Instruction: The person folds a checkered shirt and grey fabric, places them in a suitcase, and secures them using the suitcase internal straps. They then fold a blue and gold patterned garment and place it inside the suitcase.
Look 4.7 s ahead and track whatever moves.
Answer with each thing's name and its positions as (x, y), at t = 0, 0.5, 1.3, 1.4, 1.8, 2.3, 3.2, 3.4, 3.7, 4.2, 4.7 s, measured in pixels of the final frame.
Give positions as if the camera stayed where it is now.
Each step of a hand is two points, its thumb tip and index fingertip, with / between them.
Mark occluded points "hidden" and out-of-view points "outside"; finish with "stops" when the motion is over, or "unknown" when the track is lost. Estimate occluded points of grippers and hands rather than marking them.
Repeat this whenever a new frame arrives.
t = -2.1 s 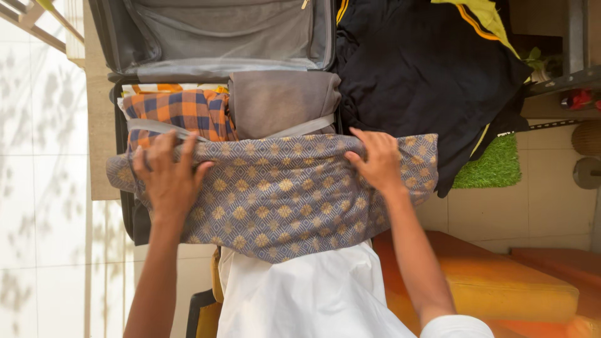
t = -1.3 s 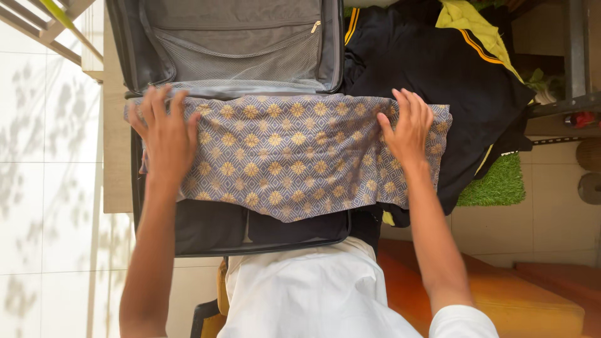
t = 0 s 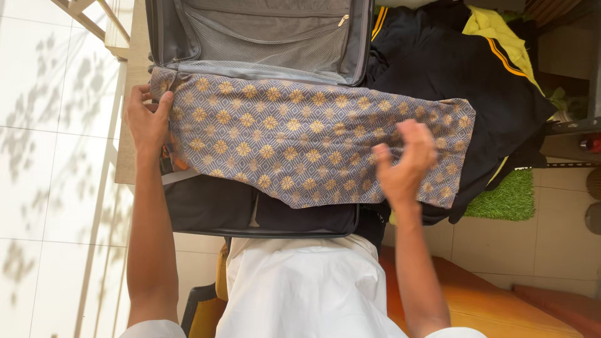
blue and gold patterned garment: (310, 141) (311, 143) (372, 150) (374, 148) (380, 149) (382, 148) (367, 149) (367, 153) (370, 152) (328, 152) (335, 141)
left hand: (171, 96)/(157, 93) (139, 63)/(137, 67) (390, 128)/(399, 110) (385, 128)/(394, 113) (400, 142)/(401, 128) (290, 199)/(292, 185) (319, 186)/(302, 169) (319, 192)/(303, 179) (312, 187)/(304, 166) (272, 199)/(264, 184) (273, 224)/(258, 208)
right hand: (378, 145)/(404, 124) (278, 141)/(293, 108) (287, 169)/(292, 145) (289, 173)/(292, 152) (302, 229)/(298, 216) (321, 181)/(325, 165) (376, 101)/(386, 98) (376, 94)/(385, 98) (381, 87)/(394, 93) (324, 83)/(336, 78) (282, 168)/(285, 147)

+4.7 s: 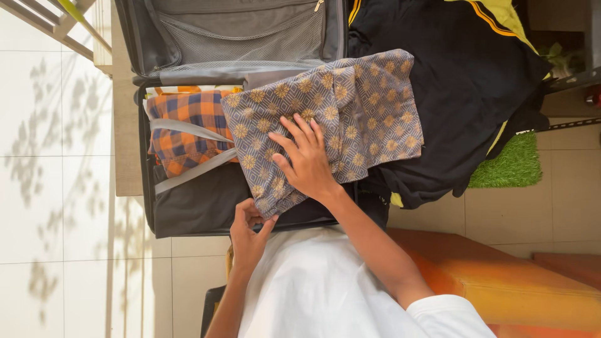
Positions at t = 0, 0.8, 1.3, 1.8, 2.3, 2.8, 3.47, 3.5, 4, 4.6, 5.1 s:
blue and gold patterned garment: (324, 127) (323, 131) (323, 125) (330, 125) (338, 124) (356, 127) (350, 122) (349, 123) (360, 90) (279, 129) (272, 121)
left hand: (275, 218)/(258, 203) (267, 212)/(258, 206) (258, 220)/(258, 214) (232, 137)/(244, 120) (248, 112)/(254, 99) (352, 76)/(338, 59) (333, 96)/(313, 62) (333, 96)/(312, 61) (322, 50)/(321, 22) (232, 163)/(224, 163) (221, 138)/(216, 143)
right hand: (275, 159)/(275, 138) (281, 220)/(284, 211) (266, 227)/(264, 196) (275, 208)/(273, 191) (293, 214)/(303, 200) (362, 177)/(359, 175) (309, 193)/(337, 162) (305, 188)/(329, 158) (401, 144)/(399, 128) (341, 157)/(346, 135) (330, 119)/(337, 120)

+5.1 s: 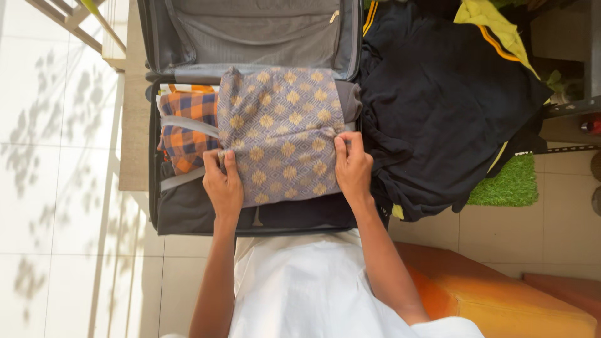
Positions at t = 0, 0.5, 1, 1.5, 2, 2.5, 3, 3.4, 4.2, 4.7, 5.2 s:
blue and gold patterned garment: (282, 136) (284, 136) (284, 138) (293, 198) (281, 171) (277, 168) (277, 174) (276, 172) (281, 163) (285, 171) (283, 229)
left hand: (230, 150)/(224, 154) (226, 163)/(230, 169) (262, 208)/(249, 186) (247, 247)/(241, 220) (218, 153)/(225, 163) (217, 154)/(222, 168) (221, 166)/(222, 165) (222, 160)/(221, 166) (268, 165)/(271, 146) (244, 180)/(223, 170) (237, 216)/(238, 211)
right hand: (340, 138)/(346, 139) (342, 176)/(340, 174) (324, 192)/(328, 178) (351, 232)/(346, 216) (329, 132)/(332, 144) (325, 123)/(331, 132) (320, 130)/(326, 135) (319, 122)/(330, 126) (297, 150)/(300, 129) (327, 163)/(351, 141) (324, 226)/(324, 206)

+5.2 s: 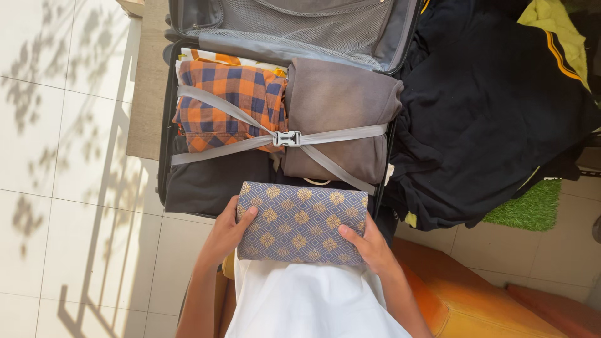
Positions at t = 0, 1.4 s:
blue and gold patterned garment: (300, 223) (433, 194)
left hand: (255, 205)/(255, 198) (265, 158)/(259, 135)
right hand: (343, 227)/(344, 204) (477, 218)/(479, 193)

